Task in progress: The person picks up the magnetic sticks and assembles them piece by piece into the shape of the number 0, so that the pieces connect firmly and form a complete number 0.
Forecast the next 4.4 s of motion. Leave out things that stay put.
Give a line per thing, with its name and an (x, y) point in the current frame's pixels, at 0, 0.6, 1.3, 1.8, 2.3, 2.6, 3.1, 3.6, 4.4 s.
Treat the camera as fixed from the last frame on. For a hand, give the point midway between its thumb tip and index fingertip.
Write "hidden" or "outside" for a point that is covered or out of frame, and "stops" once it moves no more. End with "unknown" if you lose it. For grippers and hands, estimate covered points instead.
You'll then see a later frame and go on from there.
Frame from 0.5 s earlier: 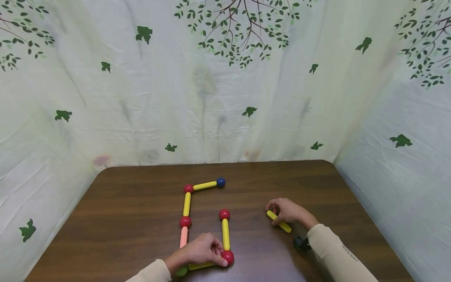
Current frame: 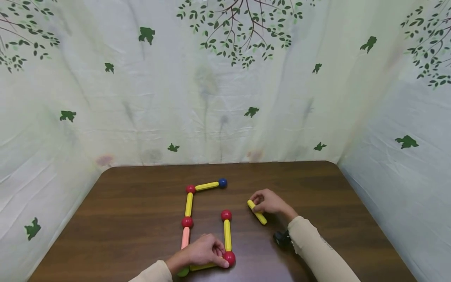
yellow magnetic stick: (257, 212) (230, 196) (224, 198) (225, 199) (225, 199) (225, 200) (225, 198) (234, 190) (236, 184)
frame of magnetic sticks and balls: (207, 223) (207, 223) (207, 223) (207, 223) (207, 223) (207, 223) (208, 223) (217, 212) (219, 203)
left hand: (220, 261) (219, 261) (220, 261) (220, 261) (213, 248) (188, 223) (186, 220) (193, 208) (197, 198)
right hand: (245, 206) (221, 190) (217, 192) (216, 193) (217, 193) (217, 199) (218, 214) (226, 206) (229, 197)

